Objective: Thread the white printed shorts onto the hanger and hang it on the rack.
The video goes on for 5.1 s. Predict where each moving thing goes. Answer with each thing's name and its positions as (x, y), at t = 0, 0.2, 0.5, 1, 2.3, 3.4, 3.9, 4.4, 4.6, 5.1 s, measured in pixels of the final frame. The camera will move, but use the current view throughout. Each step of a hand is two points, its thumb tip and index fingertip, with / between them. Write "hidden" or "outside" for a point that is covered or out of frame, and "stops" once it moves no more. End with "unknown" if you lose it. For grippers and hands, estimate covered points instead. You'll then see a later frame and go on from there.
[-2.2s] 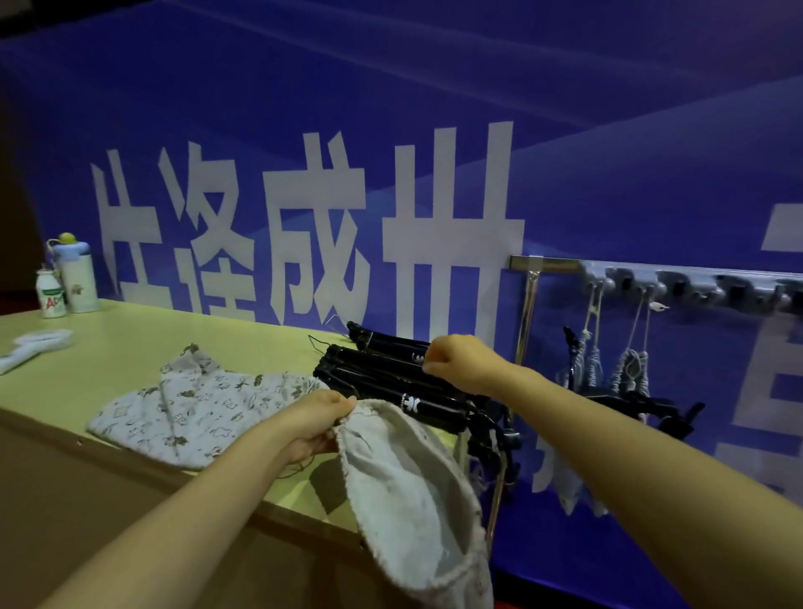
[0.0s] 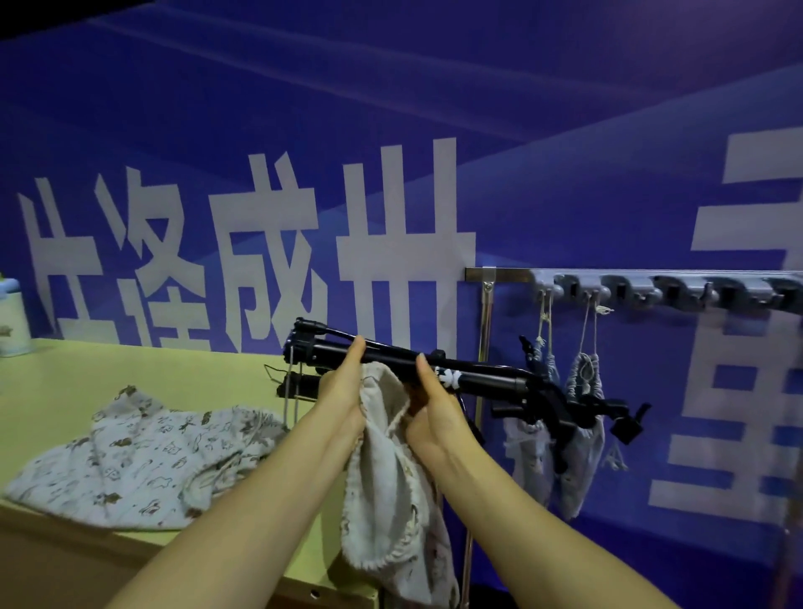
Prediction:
cream printed drawstring bag: hidden (408, 487) (421, 511) (437, 492) (473, 510) (508, 516) (510, 476) (534, 489) (547, 514) (575, 516)
black hand pump: hidden (473, 354) (581, 322) (562, 305) (590, 348) (492, 397) (482, 383) (503, 382) (497, 430) (475, 458)

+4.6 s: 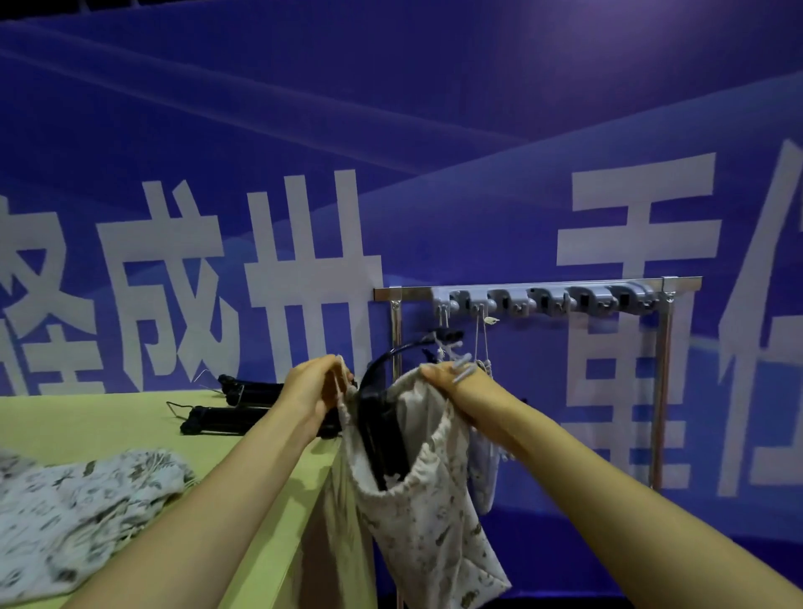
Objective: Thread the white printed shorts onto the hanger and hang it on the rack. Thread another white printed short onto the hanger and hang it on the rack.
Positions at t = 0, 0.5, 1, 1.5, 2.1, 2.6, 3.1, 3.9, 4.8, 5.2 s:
cream printed drawstring bag: (424, 509) (447, 507) (435, 472) (555, 486) (567, 420) (548, 403) (518, 418) stops
black hand pump: (383, 439) (361, 468) (383, 537) (595, 532) (516, 448) (531, 437) (505, 420) (517, 425) stops
bear-print drawstring bag: (75, 515) (75, 515) (75, 515) hidden hidden hidden hidden outside outside outside
small metal inflation needle: hidden hidden hidden hidden hidden hidden hidden (258, 518) (261, 488) (262, 476)
left hand: (340, 367)/(347, 372) (361, 368)/(366, 363) (424, 343)/(427, 333) (524, 334)/(532, 318) (521, 305)/(528, 297) (507, 307)/(503, 311) (485, 325)/(482, 334) (127, 487)/(100, 502) (91, 420)/(94, 437) (73, 380)/(86, 389)
right hand: (418, 363)/(409, 382) (437, 363)/(426, 394) (430, 360)/(427, 374) (525, 339)/(521, 354) (544, 305)/(546, 318) (533, 309)/(533, 320) (507, 316)/(516, 315) (253, 461)/(249, 463) (262, 490)/(265, 490) (258, 457)/(260, 461)

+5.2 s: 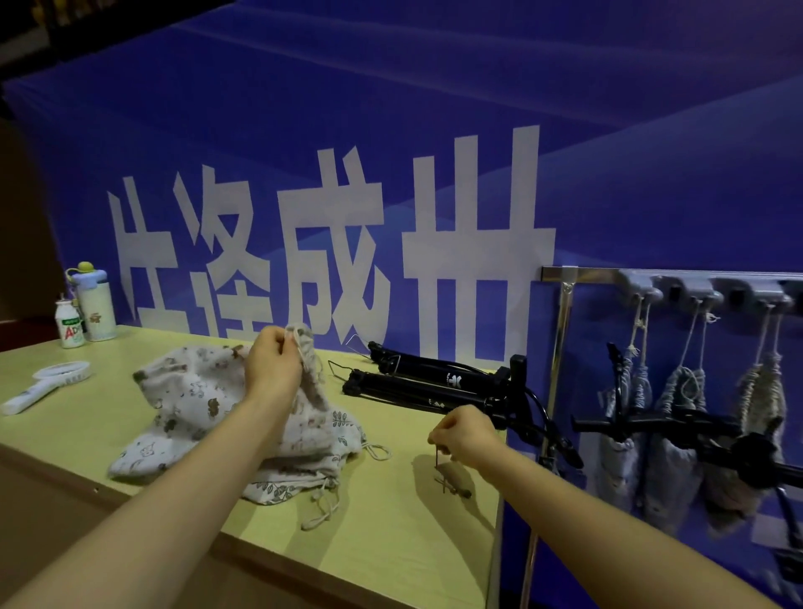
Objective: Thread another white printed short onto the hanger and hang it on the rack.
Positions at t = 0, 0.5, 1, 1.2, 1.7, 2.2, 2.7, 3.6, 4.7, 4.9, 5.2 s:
bear-print drawstring bag: (232, 399) (465, 304) (688, 439) (683, 470) outside (658, 571) (535, 495) (490, 462) (536, 505) (552, 501) (571, 508)
black hand pump: (445, 377) (445, 377) (445, 377) (445, 377) (445, 377) (445, 377) (445, 377) (444, 372) (541, 366) (592, 370) (666, 343)
small metal inflation needle: (437, 455) (528, 286) (770, 298) hidden hidden hidden hidden hidden hidden hidden hidden
left hand: (286, 332)/(295, 342) (463, 196)/(471, 203) (726, 251)/(721, 287) (747, 294)/(728, 328) outside (605, 419)/(597, 445) (471, 386)/(471, 408) (439, 366)/(445, 383) (490, 332)/(504, 369) (539, 327)/(541, 363) (588, 376)/(590, 396)
right hand: (431, 434)/(432, 438) (547, 272)/(536, 281) (787, 288)/(757, 307) (764, 382)/(746, 391) outside (654, 521)/(662, 539) (537, 342)/(523, 355) (481, 379)/(476, 377) (548, 409)/(541, 396) (598, 366)/(571, 379) (653, 322)/(649, 325)

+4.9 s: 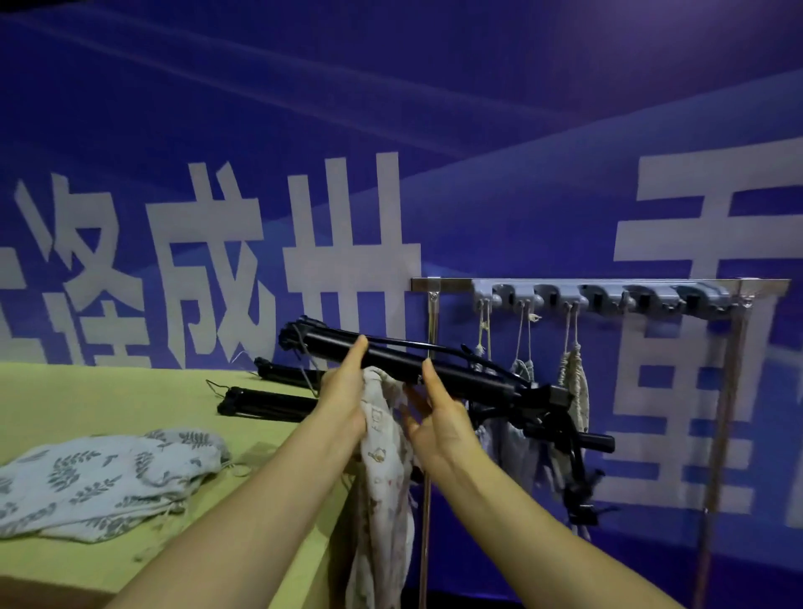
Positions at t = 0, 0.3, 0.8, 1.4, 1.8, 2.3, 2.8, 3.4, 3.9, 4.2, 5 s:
bear-print drawstring bag: (383, 490) (391, 493) (409, 506) (514, 476) (470, 490) (483, 503) (485, 475) (549, 492) (621, 527) (691, 535) (644, 409)
black hand pump: (420, 369) (466, 342) (564, 302) (641, 295) (579, 350) (521, 419) (558, 464) (657, 529) (744, 598) (748, 608) (642, 462)
left hand: (372, 335)/(383, 366) (413, 375)/(410, 392) (402, 401)/(420, 390) (470, 386)/(502, 355) (505, 368)/(525, 330) (466, 363)/(487, 318) (491, 359)/(515, 321) (547, 380)/(584, 348) (631, 386)/(637, 385) (668, 405)/(684, 411) (614, 342)/(633, 359)
right hand: (414, 365)/(400, 378) (452, 325)/(453, 328) (539, 284)/(553, 275) (606, 269)/(619, 263) (532, 351)/(547, 333) (484, 424)/(495, 396) (535, 336)/(530, 332) (594, 338)/(590, 356) (632, 327)/(640, 343) (646, 319)/(654, 340) (628, 283)/(634, 298)

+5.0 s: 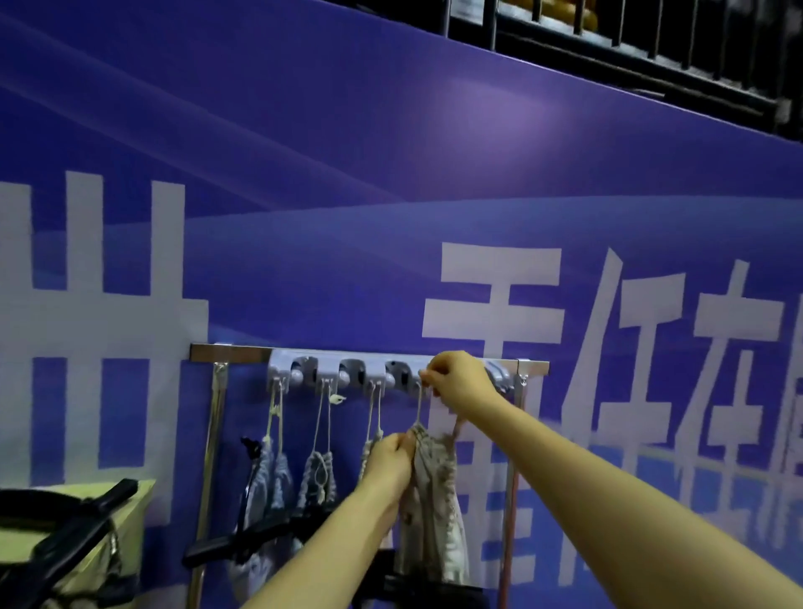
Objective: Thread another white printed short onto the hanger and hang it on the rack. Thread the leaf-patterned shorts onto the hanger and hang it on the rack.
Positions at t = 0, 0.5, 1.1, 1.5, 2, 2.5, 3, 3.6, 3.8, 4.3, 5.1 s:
bear-print drawstring bag: (433, 515) (424, 471) (423, 479) (409, 511) stops
black hand pump: (427, 590) (428, 525) stops
left hand: (409, 434)/(425, 454) (408, 404)/(421, 416) (404, 431)/(418, 441) (392, 419)/(402, 438) (26, 502)/(32, 548) outside outside outside outside outside (130, 359)/(153, 382)
right hand: (422, 369)/(428, 385) (420, 354)/(426, 366) (431, 391)/(422, 388) (410, 392)/(425, 389) (138, 467)/(170, 494) outside outside outside outside outside (209, 409)/(202, 429)

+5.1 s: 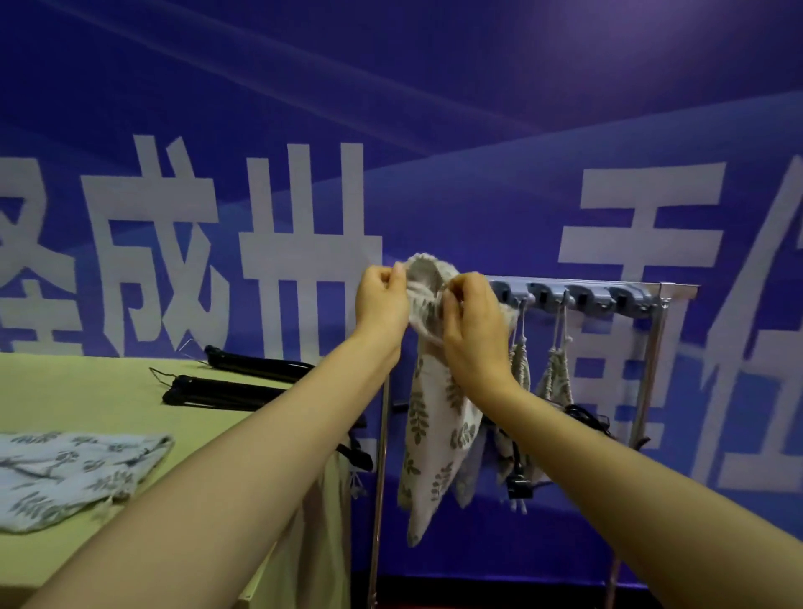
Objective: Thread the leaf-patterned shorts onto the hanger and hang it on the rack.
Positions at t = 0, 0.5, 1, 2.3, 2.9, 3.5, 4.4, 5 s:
leaf-patterned drawstring bag: (437, 396) (360, 484) (387, 498) (368, 501) (343, 499) (337, 500) (330, 502) (310, 493)
black hand pump: (245, 397) (245, 397) (245, 397) (245, 397) (245, 397) (251, 393) (318, 384) (382, 367)
left hand: (396, 260)/(407, 276) (387, 344)/(378, 354) (411, 393)/(398, 390) (371, 381)/(367, 407) (288, 397)/(285, 421) (266, 394)/(272, 421) (279, 355)/(295, 393) (276, 352)/(255, 394)
right hand: (448, 290)/(445, 301) (386, 364)/(386, 372) (429, 414)/(426, 417) (384, 457)/(389, 473) (304, 374)/(316, 370) (289, 401)/(299, 392) (326, 413)/(321, 412) (377, 351)/(379, 362)

